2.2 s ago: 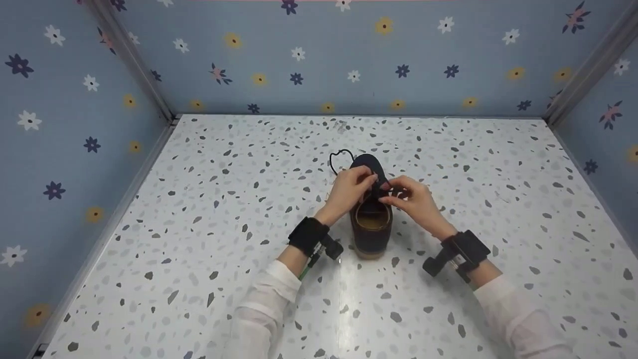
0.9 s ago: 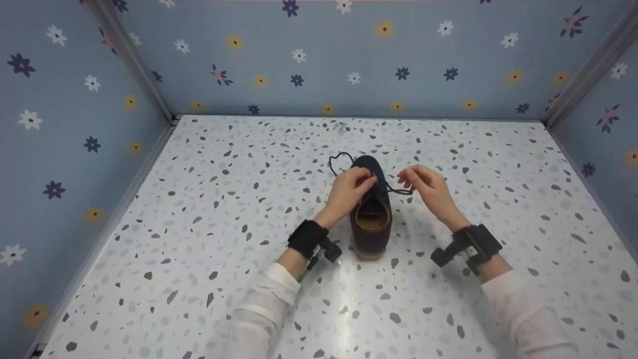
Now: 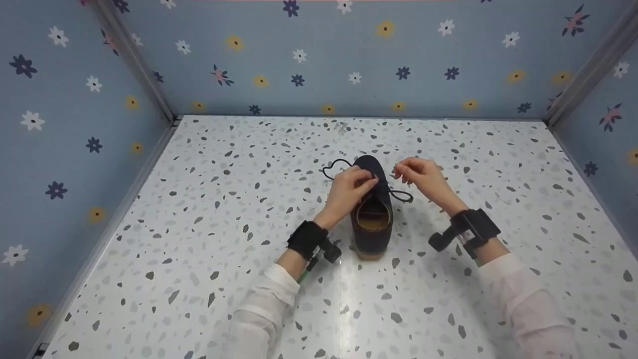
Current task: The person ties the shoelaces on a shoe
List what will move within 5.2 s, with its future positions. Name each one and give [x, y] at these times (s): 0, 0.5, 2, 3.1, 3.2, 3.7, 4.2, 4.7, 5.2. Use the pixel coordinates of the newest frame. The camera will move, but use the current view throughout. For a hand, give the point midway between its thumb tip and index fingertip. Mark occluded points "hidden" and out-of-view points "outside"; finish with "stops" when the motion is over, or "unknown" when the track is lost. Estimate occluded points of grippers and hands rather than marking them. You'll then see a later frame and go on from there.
left hand: [369, 176] [369, 181] [370, 190] [370, 188] stops
right hand: [389, 164] [387, 162] [362, 179] [363, 178] [363, 177] [366, 165] [373, 153] [384, 150] [398, 151]

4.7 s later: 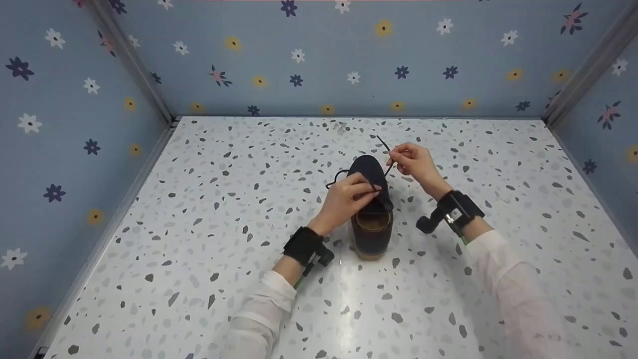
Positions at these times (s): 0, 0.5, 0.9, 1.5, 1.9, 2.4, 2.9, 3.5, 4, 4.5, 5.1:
left hand: [370, 188] [368, 184] [367, 182] [364, 179] [363, 178] [362, 178] [362, 178] [358, 177] [357, 178] stops
right hand: [383, 149] [398, 150] [406, 152] [416, 156] [422, 159] [427, 161] [435, 164] [447, 167] [457, 170] [463, 171] [475, 171]

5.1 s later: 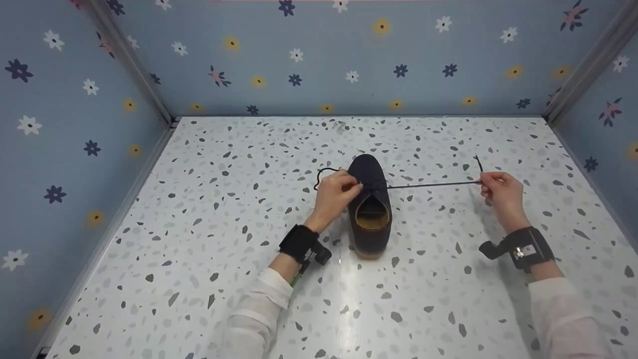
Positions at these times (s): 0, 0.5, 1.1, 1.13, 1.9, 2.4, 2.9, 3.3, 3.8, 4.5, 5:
right hand: [474, 169] [484, 167] [491, 168] [492, 168] [495, 169] [497, 170] [498, 169] [500, 168] [499, 169] [492, 173] [484, 176]

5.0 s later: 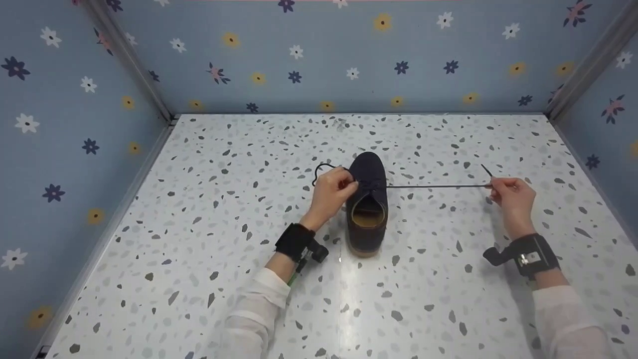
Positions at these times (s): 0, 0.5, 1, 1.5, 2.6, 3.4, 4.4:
right hand: [485, 174] [474, 181] [476, 182] [464, 180] [386, 191] [403, 171] [396, 141]

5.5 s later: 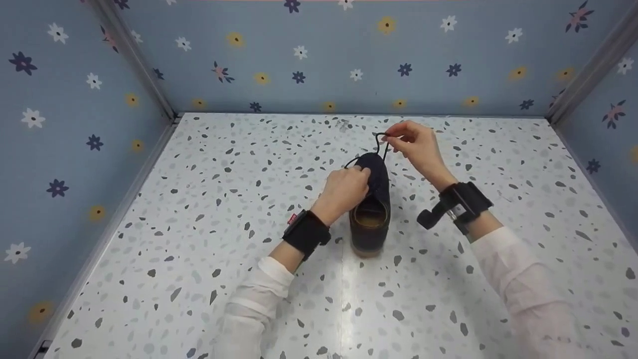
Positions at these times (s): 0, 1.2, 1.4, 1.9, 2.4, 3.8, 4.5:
black shoelace: [379, 170] [358, 164] [357, 167] [355, 165] [355, 166] [357, 166] [366, 173]
right hand: [380, 132] [339, 145] [335, 157] [340, 152] [350, 143] [369, 165] [367, 168]

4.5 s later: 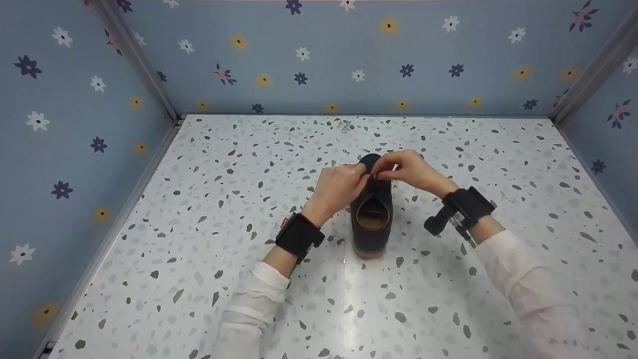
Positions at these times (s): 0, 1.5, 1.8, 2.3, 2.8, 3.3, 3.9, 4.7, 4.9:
black shoelace: [368, 175] [354, 169] [355, 171] [355, 176] [360, 180] [362, 181] [372, 188] stops
left hand: [356, 172] [331, 164] [335, 164] [338, 180] [344, 188] [351, 203] [385, 220] [372, 204] [362, 195]

